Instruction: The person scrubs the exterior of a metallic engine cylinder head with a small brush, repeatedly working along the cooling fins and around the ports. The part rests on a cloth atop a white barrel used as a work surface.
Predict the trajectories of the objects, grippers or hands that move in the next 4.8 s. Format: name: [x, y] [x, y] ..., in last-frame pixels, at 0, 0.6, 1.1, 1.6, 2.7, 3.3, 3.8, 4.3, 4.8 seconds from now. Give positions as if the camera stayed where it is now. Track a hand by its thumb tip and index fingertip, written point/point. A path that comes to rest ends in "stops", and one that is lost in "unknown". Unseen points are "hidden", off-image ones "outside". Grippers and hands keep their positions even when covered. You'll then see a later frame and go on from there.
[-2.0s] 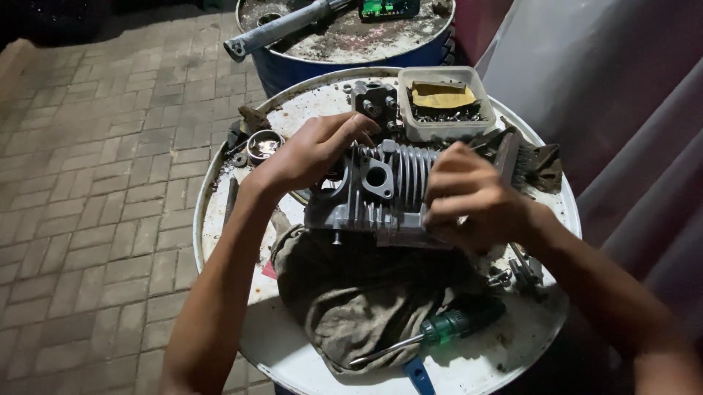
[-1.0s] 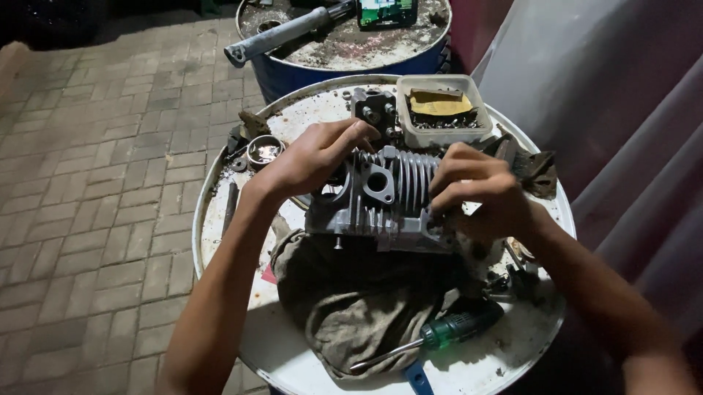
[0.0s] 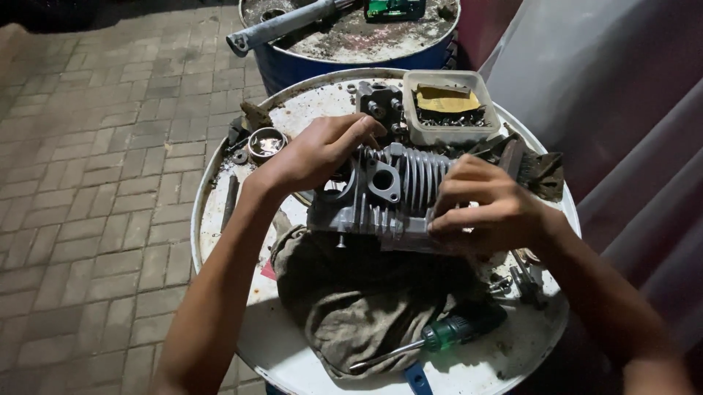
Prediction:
right hand: [431, 237]/[434, 235] [430, 239]/[434, 234] [425, 264]/[427, 261] [429, 245]/[436, 235] [427, 266]/[432, 257] [432, 255]/[436, 248] [427, 260]/[432, 258] [423, 264]/[433, 262] [434, 245]/[432, 242]

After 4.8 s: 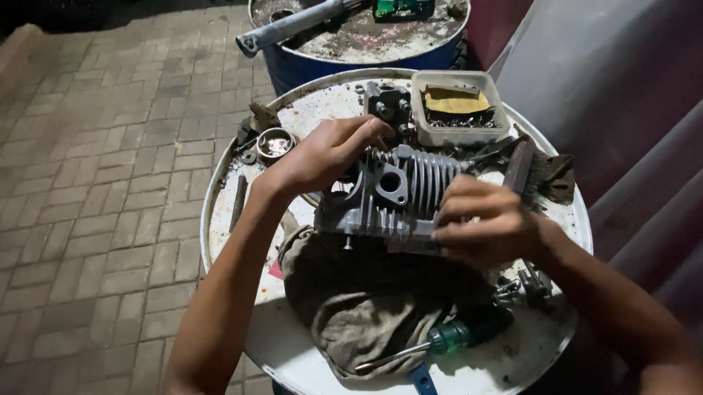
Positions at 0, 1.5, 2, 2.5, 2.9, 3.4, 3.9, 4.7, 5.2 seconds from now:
right hand: [440, 248]/[438, 244] [436, 237]/[440, 236] [434, 249]/[441, 252] [438, 231]/[442, 228] [438, 235]/[444, 233] [432, 249]/[438, 247] [437, 240]/[444, 237] [433, 248]/[440, 245] [441, 232]/[446, 231]

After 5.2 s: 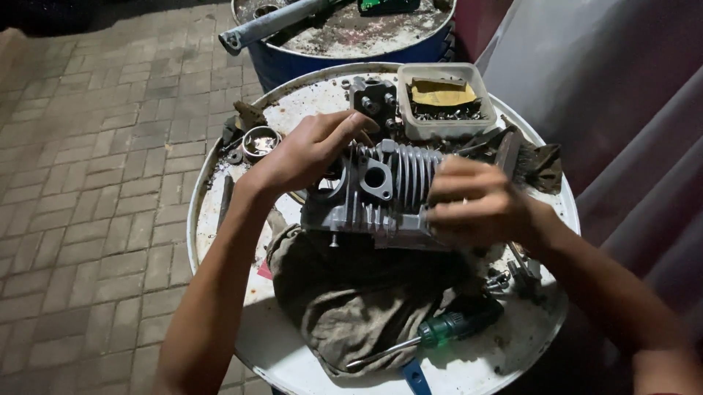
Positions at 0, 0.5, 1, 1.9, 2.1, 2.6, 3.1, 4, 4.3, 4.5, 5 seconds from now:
right hand: [427, 226]/[433, 225] [427, 226]/[428, 225] [427, 248]/[427, 245] [422, 228]/[425, 226] [419, 246]/[428, 244] [422, 233]/[427, 233] [416, 254]/[422, 254] [413, 238]/[423, 237] [420, 226]/[423, 224] [411, 256]/[416, 255] [431, 222]/[421, 201]

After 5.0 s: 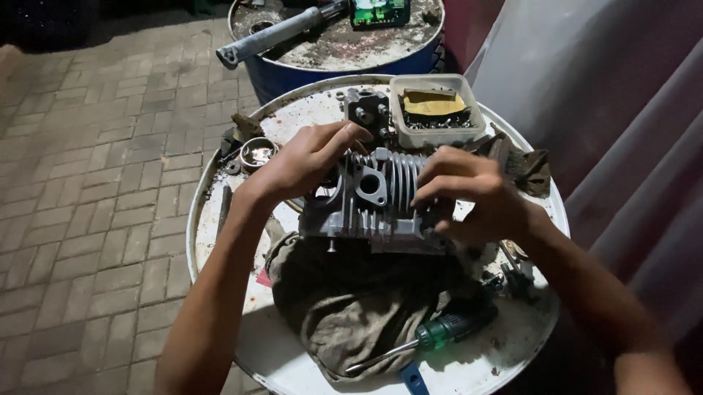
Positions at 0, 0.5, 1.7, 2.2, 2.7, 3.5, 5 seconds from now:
small dark scrubbing pad: [429, 211] [426, 209] [419, 233] [425, 223] [429, 217] [421, 238] [421, 237]
right hand: [425, 226]/[414, 206] [418, 217]/[408, 209] [423, 252]/[423, 256] [424, 241]/[423, 234] [425, 234]/[428, 232] [420, 262]/[424, 258] [409, 247]/[415, 245]

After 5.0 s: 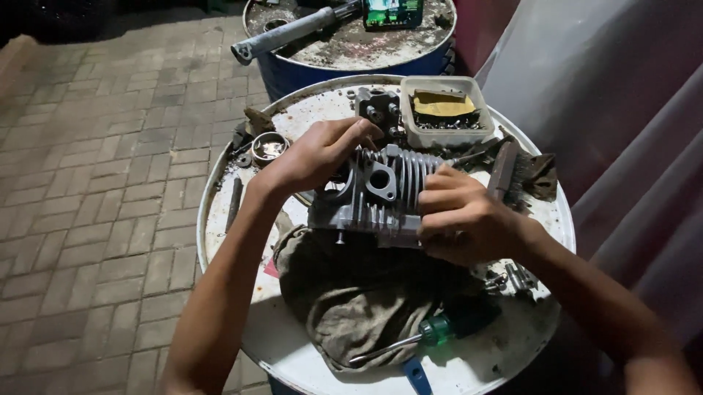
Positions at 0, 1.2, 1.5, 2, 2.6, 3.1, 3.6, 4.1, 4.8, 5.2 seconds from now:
small dark scrubbing pad: [428, 234] [432, 229] [433, 230] [436, 217] [436, 219] [432, 235] [436, 222] [432, 222] [435, 220] [432, 237]
right hand: [416, 243]/[422, 241] [422, 241]/[426, 239] [420, 243]/[433, 236] [419, 221]/[434, 221] [423, 222]/[434, 222] [416, 242]/[431, 247] [423, 226]/[436, 228] [422, 230]/[433, 233] [419, 230]/[432, 228] [418, 252]/[431, 248]

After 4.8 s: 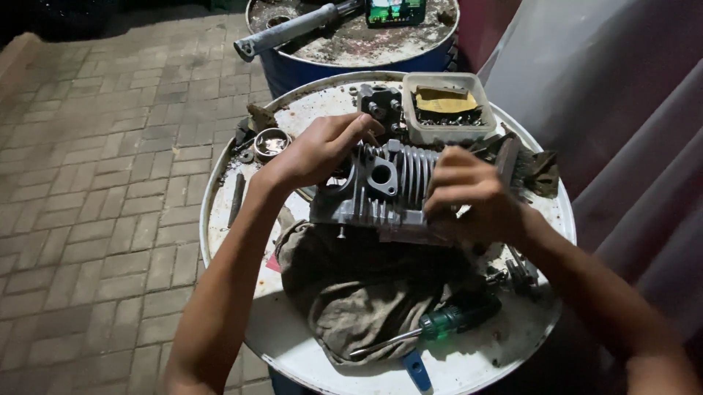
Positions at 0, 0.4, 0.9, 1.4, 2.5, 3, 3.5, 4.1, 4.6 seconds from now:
small dark scrubbing pad: [436, 215] [433, 231] [436, 218] [455, 188] [437, 197] [433, 204] [430, 204] [439, 213] [441, 202]
right hand: [420, 224]/[433, 223] [419, 246]/[432, 243] [420, 226]/[431, 230] [445, 176]/[442, 188] [428, 204]/[417, 194] [426, 220]/[418, 208] [427, 216]/[422, 205] [427, 230]/[422, 214] [419, 221]/[417, 199]

